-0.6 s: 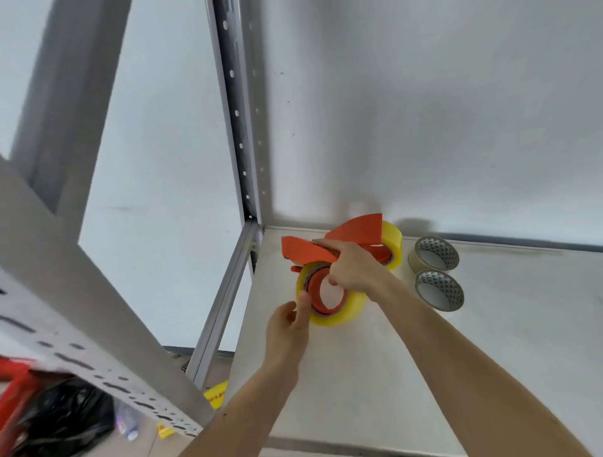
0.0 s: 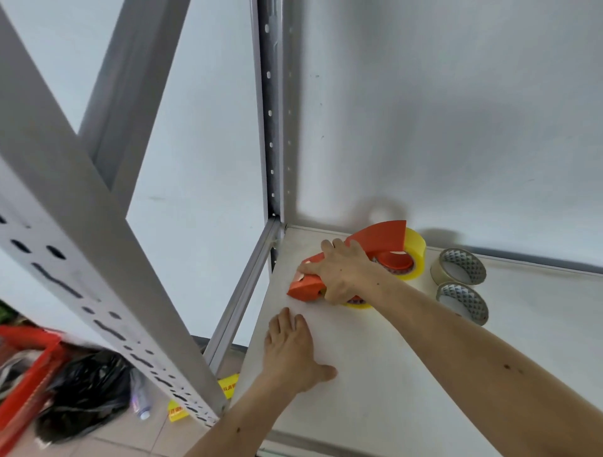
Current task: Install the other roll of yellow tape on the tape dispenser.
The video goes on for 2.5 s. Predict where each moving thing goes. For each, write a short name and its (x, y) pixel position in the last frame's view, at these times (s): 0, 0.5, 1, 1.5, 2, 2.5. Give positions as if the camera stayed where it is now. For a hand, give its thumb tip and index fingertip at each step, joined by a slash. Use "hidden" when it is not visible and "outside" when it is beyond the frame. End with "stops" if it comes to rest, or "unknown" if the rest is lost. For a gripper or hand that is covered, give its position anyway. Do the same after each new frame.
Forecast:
orange tape dispenser with yellow tape roll: (332, 284) (332, 283) (334, 284) (357, 293) (363, 293) (364, 291)
left hand: (335, 366)/(297, 311) (337, 368)/(296, 307) (333, 376)/(297, 302) stops
right hand: (326, 294)/(298, 263) (300, 286)/(313, 261) (307, 291)/(315, 268) (332, 305)/(335, 275) (338, 304)/(340, 275) (337, 301)/(339, 271)

